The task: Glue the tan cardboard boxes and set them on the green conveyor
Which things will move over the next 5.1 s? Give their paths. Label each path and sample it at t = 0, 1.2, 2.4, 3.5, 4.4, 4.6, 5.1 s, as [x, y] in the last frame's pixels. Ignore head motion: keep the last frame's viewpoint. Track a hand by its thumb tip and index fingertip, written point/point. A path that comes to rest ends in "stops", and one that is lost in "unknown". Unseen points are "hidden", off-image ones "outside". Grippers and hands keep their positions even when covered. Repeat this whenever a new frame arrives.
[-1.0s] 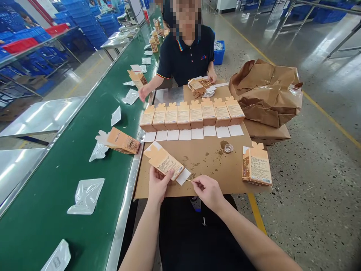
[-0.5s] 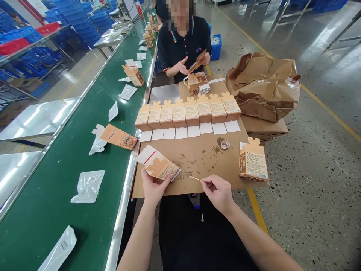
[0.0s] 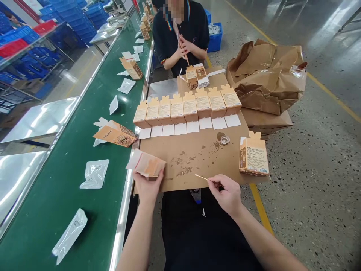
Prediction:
thin glue swab: [202, 178] [233, 193] [254, 170] [196, 172] [202, 171] [207, 172] [215, 181]
tan cardboard box: [148, 164] [114, 116] stops
tan cardboard box: [141, 114] [141, 114] [116, 134] [164, 152] [170, 155] [176, 161] [178, 166]
left hand: [161, 170]/[141, 169] [190, 140]/[186, 136] [128, 140]/[113, 133] [169, 152]/[161, 149] [180, 159]/[162, 155] [192, 166]/[170, 160] [191, 168]/[172, 164]
right hand: [209, 179]/[207, 186] [245, 196]/[241, 204] [263, 174]/[259, 177] [201, 174]/[198, 179] [207, 173]/[204, 178] [214, 175]/[212, 182] [222, 182]/[219, 189]

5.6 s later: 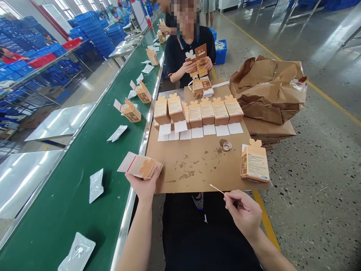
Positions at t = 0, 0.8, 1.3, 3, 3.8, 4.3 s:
thin glue swab: [218, 190] [214, 188] [212, 188] [249, 176] [207, 160] [185, 173]
tan cardboard box: [143, 166] [106, 176] [112, 170] [134, 99] stops
tan cardboard box: hidden hidden hidden [153, 107] [156, 151] [155, 152]
left hand: [159, 165]/[136, 167] [128, 172]/[100, 181] [128, 168]/[104, 173] [147, 114]/[147, 119] [166, 157]/[160, 153] [169, 159]/[159, 156]
right hand: [226, 194]/[224, 200] [221, 192]/[220, 197] [220, 191]/[219, 196] [259, 181]/[255, 186] [215, 159]/[212, 163] [186, 173]/[186, 178]

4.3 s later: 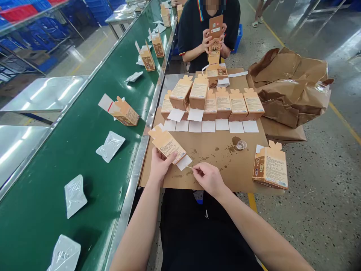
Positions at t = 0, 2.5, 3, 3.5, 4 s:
thin glue swab: [191, 168] [250, 147] [245, 145] [195, 170] [210, 173]
tan cardboard box: [168, 144] [158, 69] stops
tan cardboard box: [180, 93] [144, 106] [175, 147] [180, 147] hidden
left hand: [177, 152]/[163, 147] [147, 122]/[140, 121] [184, 158]/[175, 150] [187, 158]/[176, 150] unknown
right hand: [193, 168]/[192, 173] [258, 150]/[255, 157] [247, 147]/[245, 152] [198, 170]/[197, 176] [217, 176]/[214, 181]

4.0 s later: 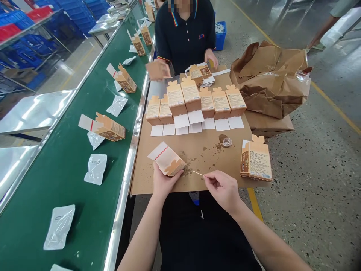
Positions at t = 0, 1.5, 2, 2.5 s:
thin glue swab: [199, 174] [215, 182] [230, 192] [231, 140]
tan cardboard box: hidden [161, 95] [161, 95] [114, 119]
right hand: [206, 176]/[203, 182] [225, 185]/[223, 193] [244, 196]/[240, 204] [234, 141]/[233, 148]

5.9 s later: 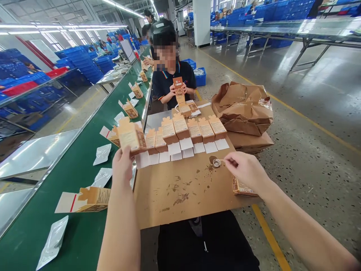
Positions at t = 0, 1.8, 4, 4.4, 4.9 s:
thin glue swab: [221, 160] [201, 198] [221, 162] [219, 161] [181, 197]
tan cardboard box: [131, 137] [162, 188] [109, 140] stops
tan cardboard box: hidden [158, 131] [129, 145] [142, 183] [153, 184]
left hand: [130, 148]/[131, 149] [173, 197]/[157, 189] [134, 150]/[129, 152] [153, 188]/[147, 181] [169, 190]/[153, 183]
right hand: [226, 161]/[225, 168] [209, 199]/[206, 208] [225, 163]/[224, 169] [221, 161]/[222, 167] [183, 198]/[182, 205]

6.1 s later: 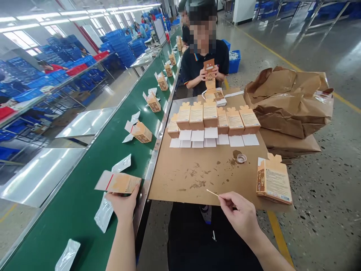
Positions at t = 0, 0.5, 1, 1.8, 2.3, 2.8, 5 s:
thin glue swab: [213, 193] [223, 196] [233, 194] [244, 157] [193, 185] [209, 186] [255, 185]
tan cardboard box: [122, 183] [125, 162] stops
tan cardboard box: [184, 115] [184, 115] [186, 115] [160, 169] [171, 165] [177, 173] [129, 156]
right hand: [222, 196]/[218, 203] [232, 200]/[230, 206] [245, 198]/[241, 205] [250, 157]/[249, 164] [195, 186]/[194, 192] [217, 188]/[214, 195] [269, 191]/[263, 195]

